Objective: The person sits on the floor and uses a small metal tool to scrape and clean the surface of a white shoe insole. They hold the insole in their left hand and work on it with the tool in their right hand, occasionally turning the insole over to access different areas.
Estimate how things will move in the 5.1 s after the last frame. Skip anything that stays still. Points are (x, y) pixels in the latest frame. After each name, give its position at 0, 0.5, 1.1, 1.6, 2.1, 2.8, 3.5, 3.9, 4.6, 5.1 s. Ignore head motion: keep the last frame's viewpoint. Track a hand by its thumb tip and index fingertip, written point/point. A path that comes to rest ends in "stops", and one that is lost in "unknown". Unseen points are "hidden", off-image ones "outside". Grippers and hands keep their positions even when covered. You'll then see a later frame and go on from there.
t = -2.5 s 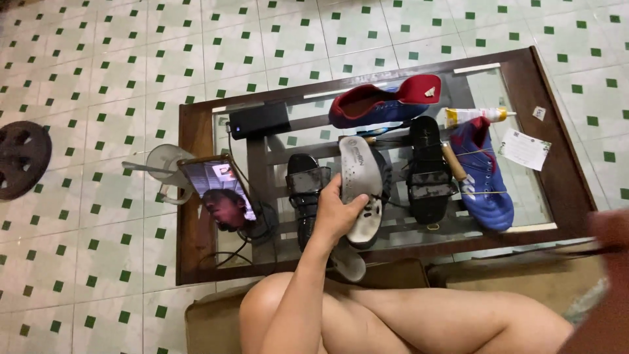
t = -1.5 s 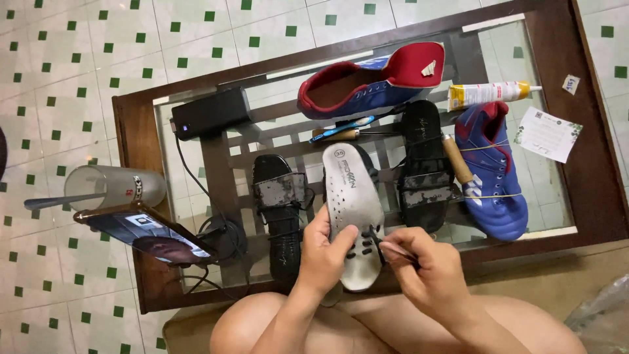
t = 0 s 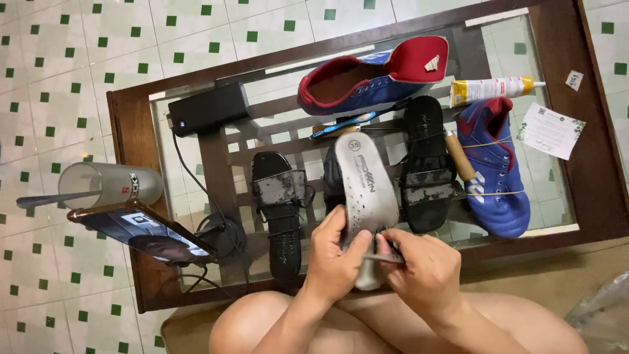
white insole with black lace: (370, 205) (367, 209) (366, 203) (343, 225) (320, 241) (324, 254) (335, 255) stops
metal tweezers: (384, 259) (437, 223) (411, 259) (401, 245) (372, 269) (364, 271) (367, 267) stops
left hand: (365, 236)/(368, 227) (362, 233)/(360, 207) (364, 231)/(358, 207) (358, 248)/(347, 227) (334, 240)/(335, 235) (331, 247)/(332, 239) (340, 253)/(340, 244) (340, 250)/(340, 241) (344, 252)/(344, 244) (347, 251)/(347, 244)
right hand: (384, 242)/(386, 235) (415, 231)/(410, 219) (397, 271)/(386, 260) (413, 257)/(400, 268) (388, 276)/(375, 288) (380, 283)/(367, 290) (379, 277)/(368, 287) (380, 277)/(366, 279) (379, 273)/(366, 285) (380, 269)/(368, 283)

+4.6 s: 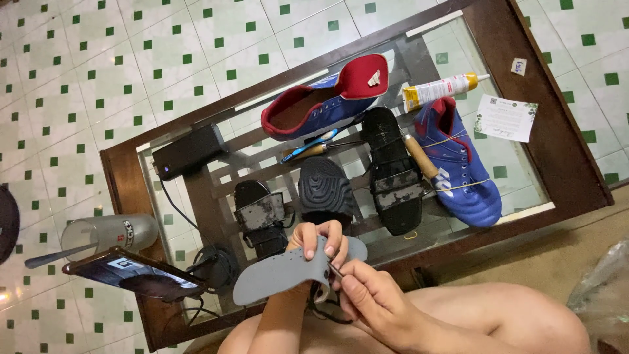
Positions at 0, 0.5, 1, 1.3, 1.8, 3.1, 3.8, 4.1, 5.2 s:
white insole with black lace: (299, 268) (299, 270) (313, 228) (302, 220) (297, 225) (319, 227) (313, 228) stops
metal tweezers: (337, 273) (339, 272) (384, 218) (400, 220) (364, 270) (356, 242) (350, 240) (349, 239) (354, 241)
left hand: (304, 263)/(307, 256) (308, 262)/(309, 256) (320, 225)/(325, 226) (312, 229)/(325, 240) (314, 236)/(322, 243) (331, 242)/(332, 242) (333, 242)/(338, 241) (334, 243)/(341, 250) (334, 245)/(332, 235)
right hand: (345, 279)/(336, 292) (348, 275)/(339, 290) (391, 229)/(382, 227) (407, 242)/(394, 215) (369, 276)/(352, 254) (367, 258)/(364, 240) (367, 257)/(361, 243) (366, 255)/(357, 242) (369, 258)/(366, 247)

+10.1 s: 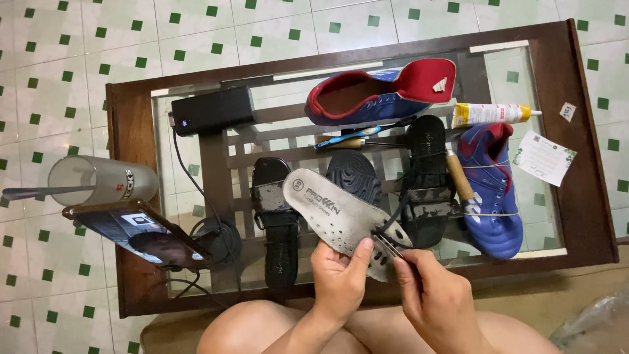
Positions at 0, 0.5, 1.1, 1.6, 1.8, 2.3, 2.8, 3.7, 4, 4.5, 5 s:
left hand: (368, 247)/(361, 228) (367, 248)/(359, 234) (369, 244)/(377, 256) (369, 247)/(375, 261) (370, 247)/(376, 261) (366, 244)/(376, 254) (367, 246)/(375, 259) stops

